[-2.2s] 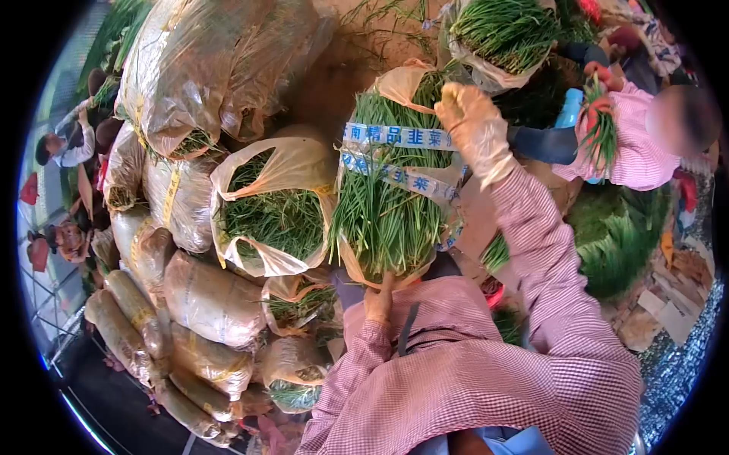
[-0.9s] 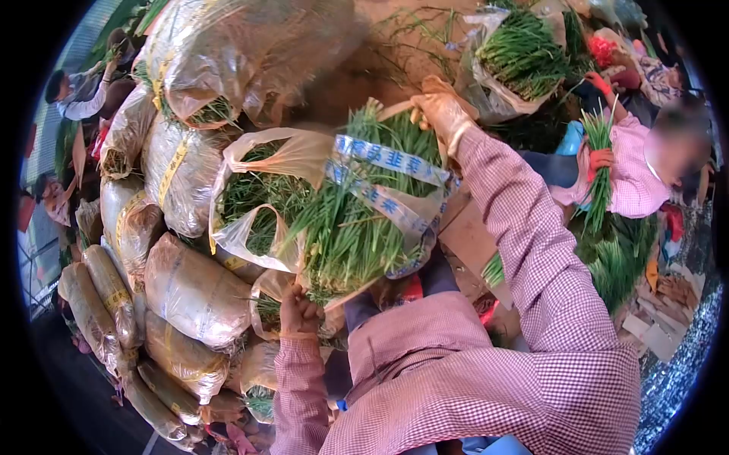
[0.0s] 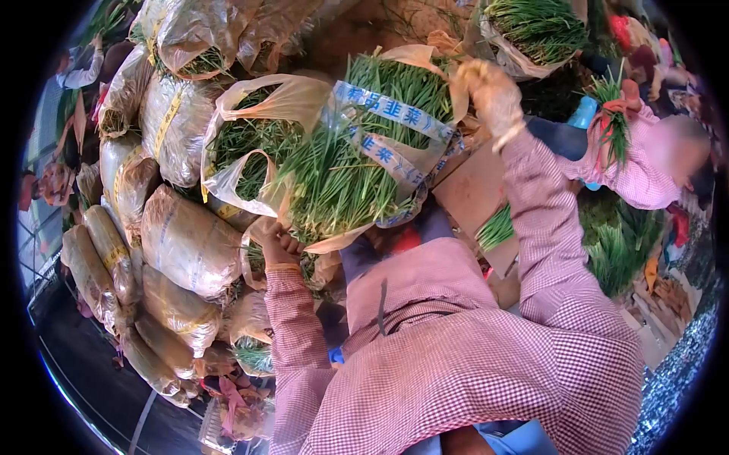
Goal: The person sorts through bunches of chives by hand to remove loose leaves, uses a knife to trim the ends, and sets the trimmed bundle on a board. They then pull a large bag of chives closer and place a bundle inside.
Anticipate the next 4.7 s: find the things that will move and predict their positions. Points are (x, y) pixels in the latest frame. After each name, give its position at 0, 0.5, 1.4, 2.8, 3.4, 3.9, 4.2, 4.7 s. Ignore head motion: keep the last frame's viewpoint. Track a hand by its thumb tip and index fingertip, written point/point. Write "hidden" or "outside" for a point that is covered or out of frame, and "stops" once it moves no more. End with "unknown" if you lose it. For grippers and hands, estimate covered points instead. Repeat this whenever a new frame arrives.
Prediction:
large plastic bag of chives with blue-lettered tape: (364, 154) (373, 153) (409, 136) (425, 145) (419, 142) (404, 147) (402, 146) (416, 151)
red plastic stool: (402, 240) (423, 248) (454, 258) (434, 261) stops
white tape strip with blue lettering: (390, 109) (393, 115) (392, 105) (415, 127) (411, 129) (387, 120) (388, 120) (411, 119)
left hand: (278, 221)/(284, 226) (286, 226)/(283, 229) (442, 134)/(449, 113) (440, 144)/(431, 138) (439, 150)/(430, 145) (432, 146)/(428, 141) (437, 145)/(431, 139) (447, 138)/(441, 130)
right hand: (467, 71)/(461, 78) (443, 196)/(440, 200) (462, 255)/(458, 258) (505, 283)/(505, 281) (467, 292)/(464, 293) (434, 325)/(434, 325) (448, 323)/(446, 325) (509, 267)/(517, 268)

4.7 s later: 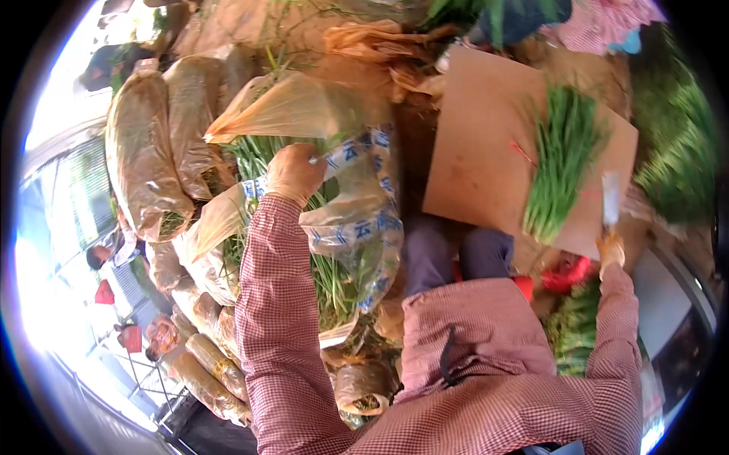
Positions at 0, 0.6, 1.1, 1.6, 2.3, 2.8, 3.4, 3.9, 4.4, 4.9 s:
large plastic bag of chives with blue-lettered tape: (325, 199) (347, 228) (343, 233) (340, 234) (339, 245) (341, 296) stops
steel cleaver: (611, 205) (612, 204) (527, 247) (381, 187) (373, 207) (431, 237) (448, 243) (364, 256) (359, 255) (359, 276)
white tape strip with blue lettering: (260, 187) (270, 213) (263, 212) (332, 177) (292, 169) (289, 189) stops
left hand: (325, 162)/(319, 157) (326, 184)/(318, 177) (327, 176)/(316, 163) (331, 177)/(322, 168) (288, 163)/(279, 159) (237, 223)/(198, 224) (340, 250)/(319, 229) (328, 255)/(317, 244) (323, 245)/(315, 245) (302, 261)/(298, 255)
right hand: (601, 240)/(612, 234) (605, 233)/(611, 228) (548, 287)/(532, 281) (419, 206)/(420, 221) (404, 226)/(415, 240) (469, 275)/(462, 276) (480, 283)/(471, 280) (404, 277)/(410, 284) (388, 276)/(401, 285) (385, 289)/(397, 298)

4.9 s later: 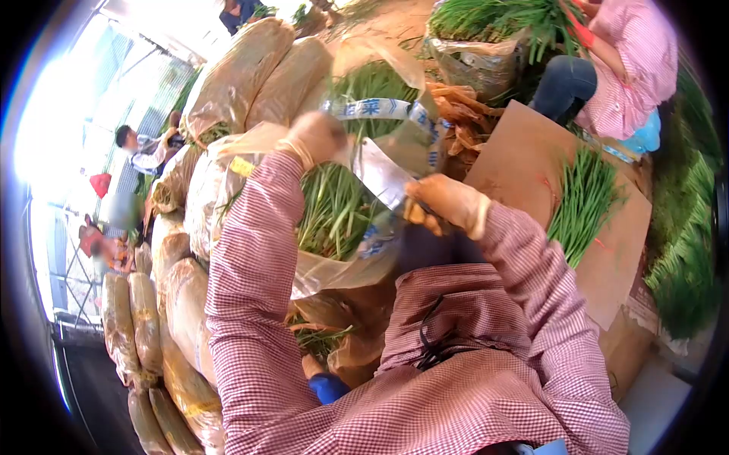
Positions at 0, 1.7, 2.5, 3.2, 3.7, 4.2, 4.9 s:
steel cleaver: (385, 179) (475, 174) (480, 164) (476, 181) (400, 143) (369, 145) (365, 136)
white tape strip with blue lettering: (370, 109) (370, 109) (370, 109) (333, 114) (353, 94) (378, 110) (321, 93)
left hand: (343, 142)/(340, 141) (326, 113)/(333, 105) (330, 88)/(332, 77) (305, 103)/(310, 97) (319, 109)/(340, 85) (363, 109)/(379, 100) (347, 69)/(342, 72)
right hand: (411, 183)/(414, 213) (495, 191)/(493, 216) (494, 190)/(488, 211) (490, 223)/(485, 231) (446, 177)/(443, 148) (427, 159)/(401, 130) (412, 158)/(393, 133)

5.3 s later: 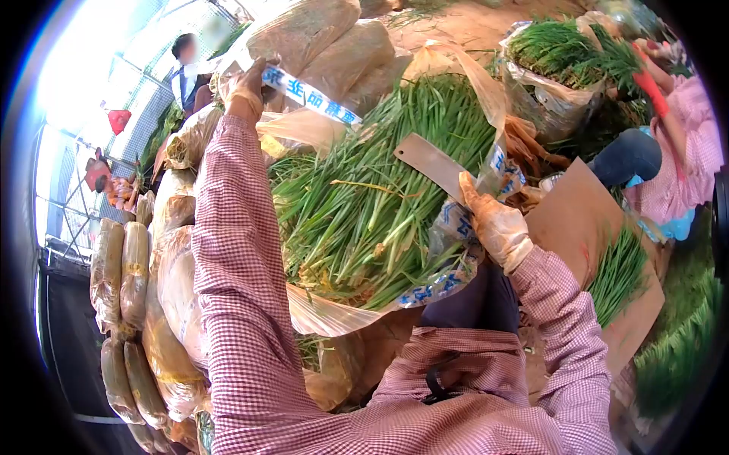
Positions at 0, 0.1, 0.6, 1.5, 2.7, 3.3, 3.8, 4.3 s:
steel cleaver: (435, 168) (434, 168) (434, 167) (433, 168) (436, 173) (445, 179) (445, 179) (480, 202)
white tape strip with blue lettering: (310, 97) (306, 98) (284, 121) (270, 157) hidden hidden hidden hidden
left hand: (267, 59)/(278, 63) (255, 67)/(269, 67) (231, 105)/(247, 105) (227, 160)/(246, 153) (277, 252)/(287, 242) (282, 272)/(292, 256) (289, 266)/(297, 249) (348, 320)/(344, 312)
right hand: (483, 217)/(468, 174) (483, 218)/(467, 174) (480, 216)/(464, 173) (465, 212)/(458, 178) (463, 211)/(458, 188) (475, 224)/(466, 194) (477, 229)/(475, 194) (514, 262)/(520, 221)

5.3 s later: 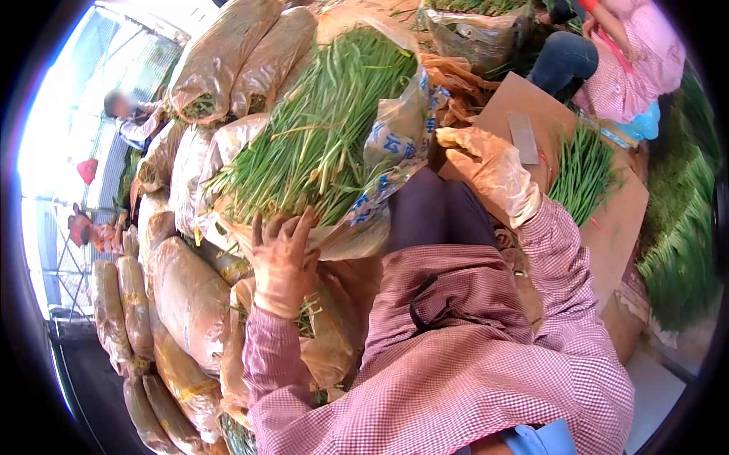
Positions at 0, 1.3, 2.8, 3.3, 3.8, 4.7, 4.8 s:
large plastic bag of chives with blue-lettered tape: (328, 142) (328, 153) (326, 160) (328, 147) (330, 163) (318, 153) (318, 153)
left hand: (313, 250)/(311, 212) (257, 260)/(248, 254) (398, 211)/(388, 198) (388, 215)/(381, 203) (379, 265)/(380, 261) (380, 272)/(382, 275) (346, 273)/(349, 274)
right hand: (456, 156)/(449, 136) (356, 265)/(357, 257) (401, 144)/(401, 142) (410, 135)/(414, 135) (437, 88)/(433, 91) (462, 97)/(453, 112) (458, 100)/(449, 115)

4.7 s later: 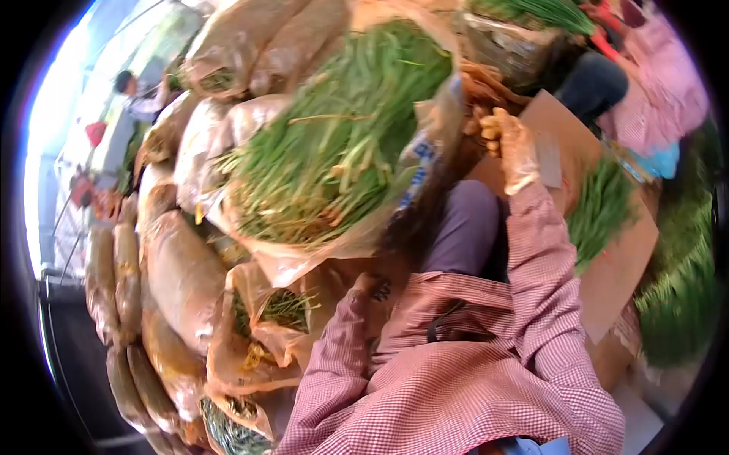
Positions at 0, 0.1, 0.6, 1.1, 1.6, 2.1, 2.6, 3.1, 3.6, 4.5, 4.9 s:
large plastic bag of chives with blue-lettered tape: (342, 142) (342, 142) (334, 156) (344, 152) (329, 158) (349, 144) stops
handful of chives: hidden hidden hidden hidden hidden hidden hidden hidden (271, 155) (255, 120) (231, 140)
left hand: (385, 275)/(387, 279) (351, 272)/(353, 274) (247, 230)/(252, 238) (270, 253)/(274, 257) (217, 222)/(213, 225) (271, 209)/(275, 208) (227, 225)/(228, 225) (278, 110)/(274, 114) (286, 146)/(270, 151) (254, 140)/(247, 133) (236, 162)/(239, 152)
right hand: (501, 110)/(489, 123) (498, 113)/(485, 126) (379, 226)/(382, 205) (355, 306)/(358, 300) (381, 279)/(378, 269) (395, 263)/(392, 253) (364, 216)/(355, 204) (411, 205)/(409, 197) (417, 205)/(414, 198) (440, 203)/(430, 201) (425, 197)/(419, 197)

